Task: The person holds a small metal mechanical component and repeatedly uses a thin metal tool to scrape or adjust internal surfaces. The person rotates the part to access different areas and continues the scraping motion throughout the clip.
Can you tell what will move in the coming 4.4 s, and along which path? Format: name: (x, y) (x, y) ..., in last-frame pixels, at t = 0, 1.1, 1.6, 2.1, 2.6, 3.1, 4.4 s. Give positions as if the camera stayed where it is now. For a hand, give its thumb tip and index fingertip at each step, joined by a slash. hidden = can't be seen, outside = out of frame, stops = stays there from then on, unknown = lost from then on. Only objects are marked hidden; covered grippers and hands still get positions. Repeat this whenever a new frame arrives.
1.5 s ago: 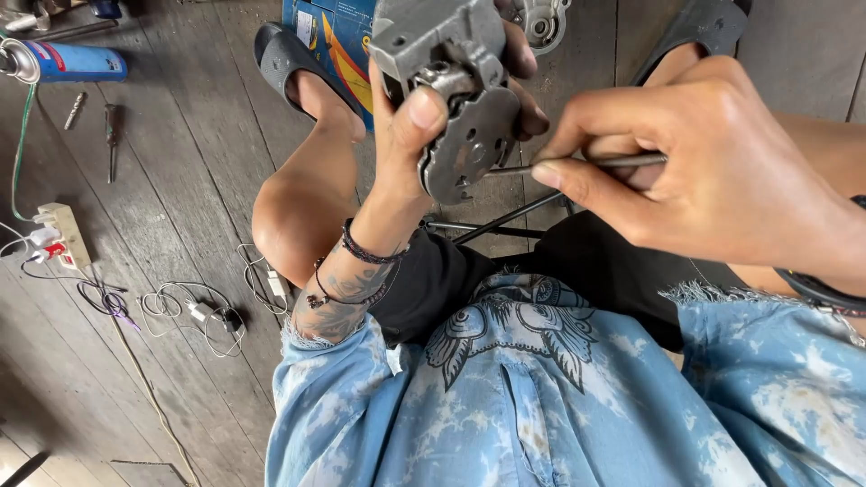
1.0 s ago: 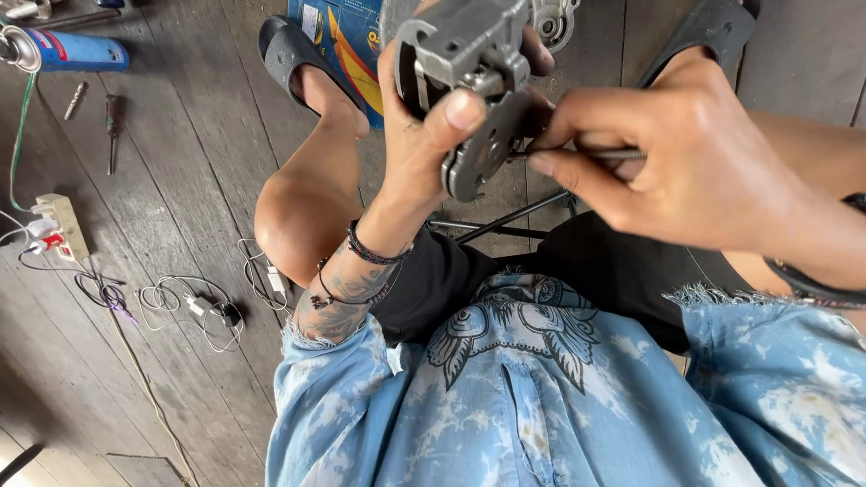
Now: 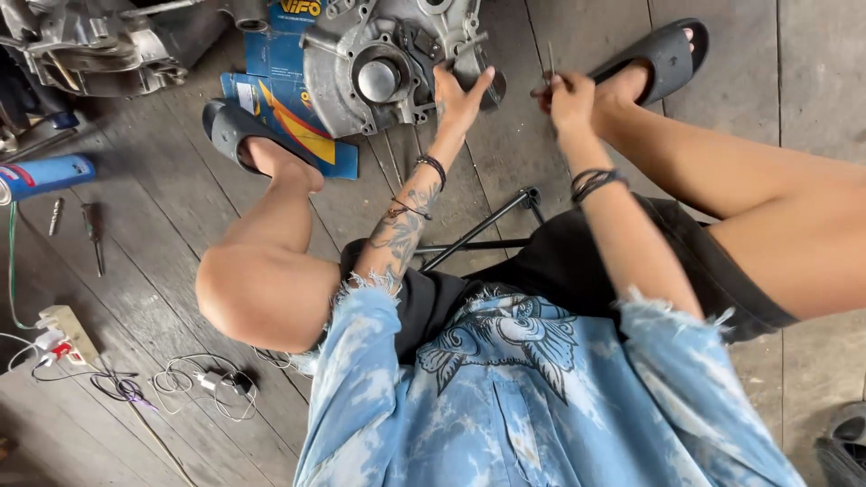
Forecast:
small metal mechanical component with round plate: (476, 74) (448, 82) (460, 86) (438, 91) (379, 98) (394, 131) (354, 152)
thin metal scraping tool: (552, 70) (516, 116) (527, 77) (520, 39) (492, 70) (424, 147) (451, 181)
left hand: (490, 69)/(457, 69) (452, 72)/(422, 75) (473, 78)/(414, 80) (423, 80)/(437, 86) (353, 84)/(403, 65) (345, 140)/(414, 105) (310, 131)/(374, 110)
right hand: (557, 76)/(544, 77) (523, 109)/(519, 104) (520, 69)/(525, 77) (519, 52)/(501, 50) (471, 56)/(500, 45) (405, 190)/(397, 106) (441, 175)/(480, 182)

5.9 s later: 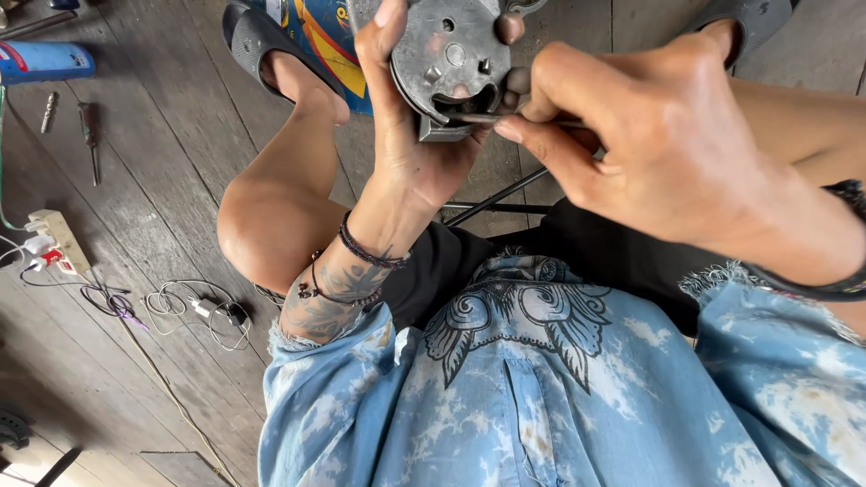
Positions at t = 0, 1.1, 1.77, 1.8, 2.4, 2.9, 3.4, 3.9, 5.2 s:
small metal mechanical component with round plate: (447, 57) (432, 54) (433, 64) (434, 64) (442, 70) (436, 72) (451, 71) (457, 54) (457, 29)
thin metal scraping tool: (521, 120) (504, 105) (495, 117) (495, 118) (499, 117) (521, 133) (496, 118) (557, 109) (537, 107)
left hand: (394, 12)/(487, 13) (377, 26)/(465, 2) (379, 43)/(464, 12) (378, 42)/(462, 14) (390, 39)/(469, 16) (379, 35)/(455, 18) (407, 27)/(483, 29) (430, 30)/outside outside/(498, 21)
right hand: (510, 105)/(565, 125) (510, 114)/(580, 150) (505, 115)/(538, 122) (504, 111)/(539, 124) (513, 103)/(567, 136) (502, 130)/(560, 138) (504, 110)/(554, 127) (512, 103)/(566, 122) (509, 100)/(552, 114)

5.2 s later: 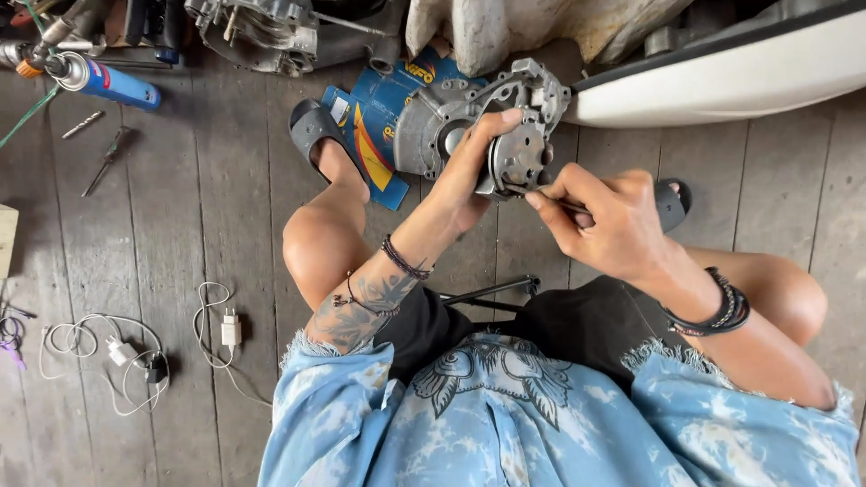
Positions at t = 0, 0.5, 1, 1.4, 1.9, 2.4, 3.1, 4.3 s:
small metal mechanical component with round plate: (517, 142) (510, 168) (517, 169) (526, 152) (517, 157) (500, 150) (503, 153) (507, 162)
thin metal scraping tool: (552, 200) (525, 213) (516, 218) (523, 219) (533, 221) (530, 210) (518, 191) (513, 193)
left hand: (520, 113)/(539, 145) (542, 156)/(528, 150) (536, 151)/(538, 175) (556, 173)/(546, 125) (535, 167)/(531, 129) (491, 118)/(520, 127) (483, 118)/(520, 134) (491, 127)/(530, 150)
right hand: (535, 192)/(561, 207) (534, 212)/(566, 217) (532, 209)/(563, 229) (550, 217)/(559, 234) (546, 220)/(574, 227) (544, 210)/(575, 233) (525, 192)/(554, 216) (522, 197)/(550, 210)

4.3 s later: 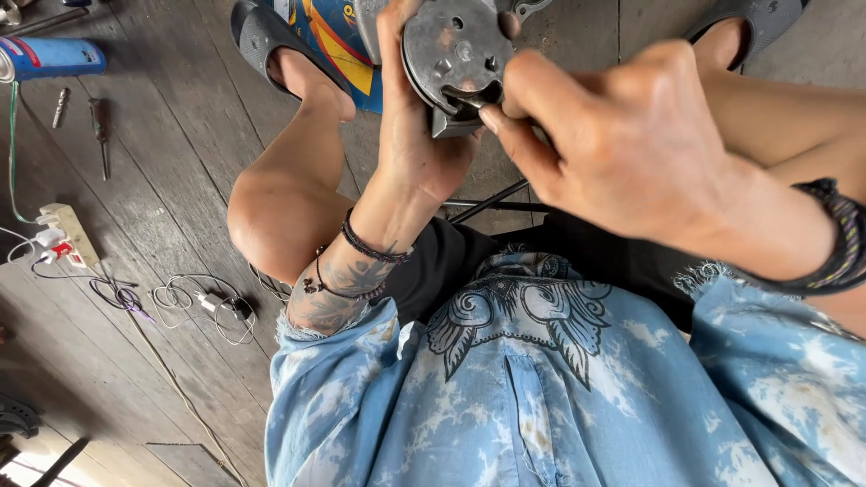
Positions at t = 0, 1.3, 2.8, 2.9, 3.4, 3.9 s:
small metal mechanical component with round plate: (453, 54) (432, 56) (435, 48) (438, 56) (403, 45) (387, 44)
thin metal scraping tool: (476, 100) (491, 105) (586, 115) (581, 124) (552, 91) (568, 88)
left hand: (410, 2)/(487, 19) (410, 22)/(450, 11) (429, 11)/outside (423, 19)/(469, 11) (400, 31)/outside (386, 62)/outside
right hand: (492, 102)/(536, 114) (506, 99)/(542, 108) (544, 108)/(592, 124) (531, 118)/(583, 141) (526, 75)/(567, 109) (508, 86)/(563, 105)

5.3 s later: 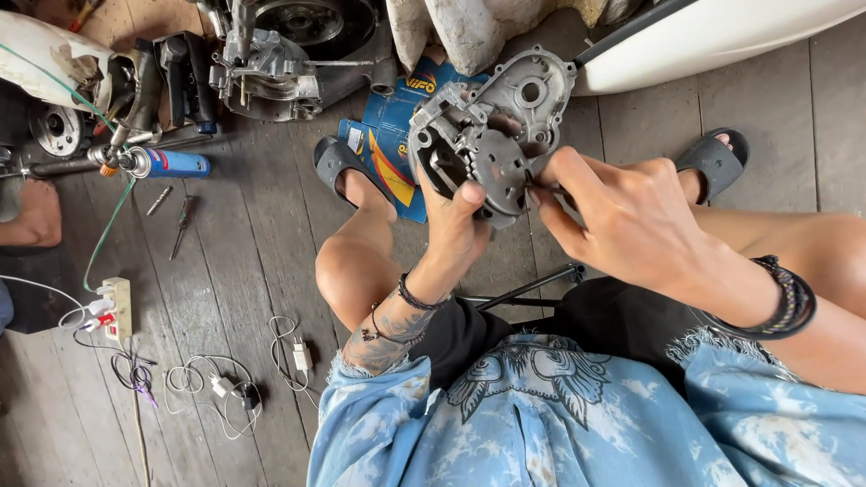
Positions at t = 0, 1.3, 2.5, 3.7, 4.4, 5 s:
small metal mechanical component with round plate: (471, 156) (466, 164) (475, 166) (470, 154) (491, 145) (493, 161)
thin metal scraping tool: (544, 187) (571, 201) (562, 199) (621, 181) (601, 187) (557, 206)
left hand: (480, 188)/(484, 119) (475, 194)/(451, 117) (498, 199)/(456, 122) (533, 182)/(448, 109) (526, 158)/(483, 97) (464, 139)/(531, 136)
right hand: (547, 186)/(565, 184) (536, 204)/(572, 216) (559, 196)/(586, 206) (618, 169)/(612, 172) (597, 185)/(600, 184) (591, 192)/(594, 204)

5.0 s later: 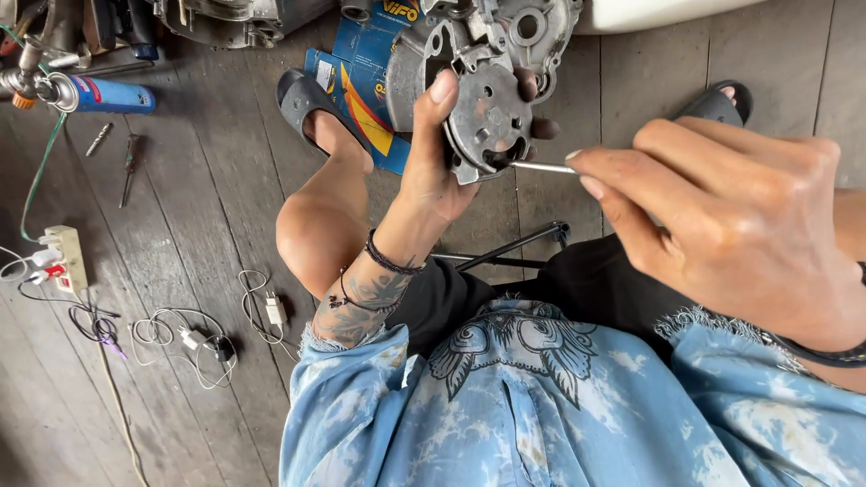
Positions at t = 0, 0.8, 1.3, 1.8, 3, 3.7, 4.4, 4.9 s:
small metal mechanical component with round plate: (480, 108) (488, 143) (479, 142) (468, 150) (450, 149) (450, 159) (472, 170) (515, 110)
thin metal scraping tool: (552, 168) (535, 232) (532, 216) (556, 214) (548, 218) (530, 240) (541, 241) (612, 127)
left hand: (447, 80)/(527, 78) (475, 219)/(528, 87) (468, 204)/(503, 81) (462, 217)/(487, 88) (456, 218)/(466, 91) (449, 229)/(475, 99) (475, 236)/(488, 112) (531, 96)/(498, 58)
right hand: (594, 152)/(595, 167) (627, 226)/(575, 235) (555, 219)/(551, 217) (556, 202)/(548, 227) (547, 211)/(526, 233) (609, 274)/(568, 235) (566, 257)/(552, 229) (640, 131)/(649, 129)

